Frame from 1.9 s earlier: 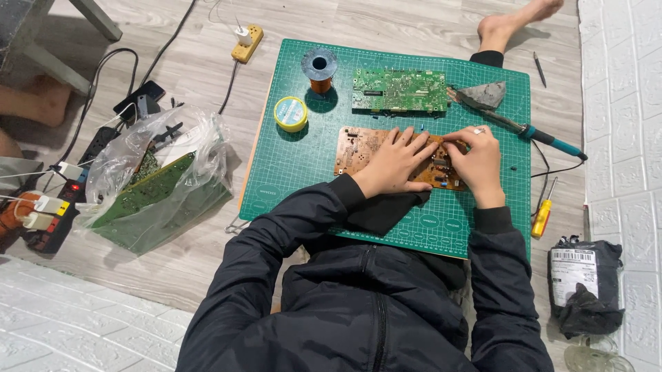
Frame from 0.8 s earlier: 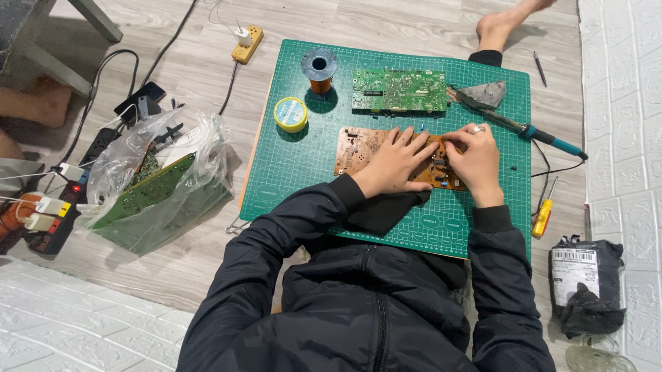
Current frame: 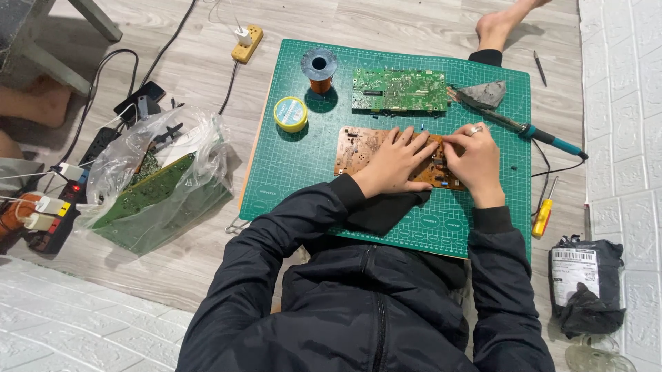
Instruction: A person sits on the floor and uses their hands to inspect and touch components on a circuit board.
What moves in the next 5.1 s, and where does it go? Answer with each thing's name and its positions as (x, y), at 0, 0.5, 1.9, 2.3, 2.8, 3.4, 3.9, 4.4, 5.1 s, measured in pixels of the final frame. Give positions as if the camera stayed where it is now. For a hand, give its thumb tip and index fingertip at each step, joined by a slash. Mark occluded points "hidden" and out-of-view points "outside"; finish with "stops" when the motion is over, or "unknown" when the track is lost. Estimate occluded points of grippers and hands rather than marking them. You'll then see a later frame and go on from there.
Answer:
right hand: (446, 142)/(444, 142) (441, 142)/(439, 142) (454, 140)/(447, 135) (451, 135)/(450, 125) (446, 138)/(442, 134) (443, 142)/(437, 138) (442, 142)/(439, 138) stops

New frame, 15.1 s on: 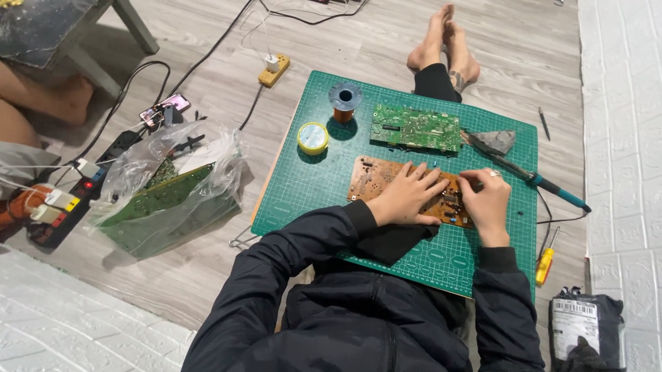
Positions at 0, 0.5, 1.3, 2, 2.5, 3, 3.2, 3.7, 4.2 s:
left hand: (439, 222)/(445, 179) (440, 223)/(447, 181) (441, 223)/(448, 182) (442, 223)/(449, 181) (442, 223)/(449, 181) (442, 223)/(449, 181) (442, 223)/(449, 181) (443, 223)/(449, 181) (420, 126)/(427, 106)

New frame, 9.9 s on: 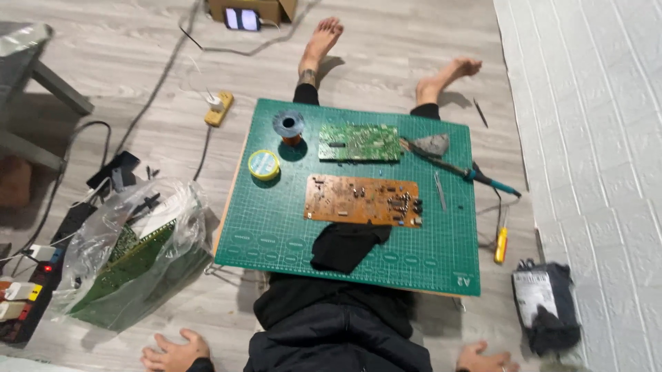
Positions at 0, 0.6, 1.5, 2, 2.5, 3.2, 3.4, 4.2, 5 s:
tiny blue capacitor: (381, 173) (381, 173) (381, 173) (381, 173) (381, 173) (363, 173) (363, 172) (372, 179) (363, 181)
left hand: (182, 330)/(155, 335) (182, 320)/(155, 325) (244, 223)/(231, 197) (240, 226)/(227, 202) (231, 204)/(226, 195) (352, 184)/(356, 184) (350, 183)/(354, 183) (366, 193)/(362, 191) (368, 191)/(365, 193)
right hand: (484, 343)/(508, 355) (491, 351)/(511, 360) (429, 168)/(428, 168) (419, 175)/(416, 174) (389, 184)/(386, 181) (381, 192)/(382, 191) (386, 186)/(385, 185) (379, 193)/(374, 186) (371, 196)/(369, 183)

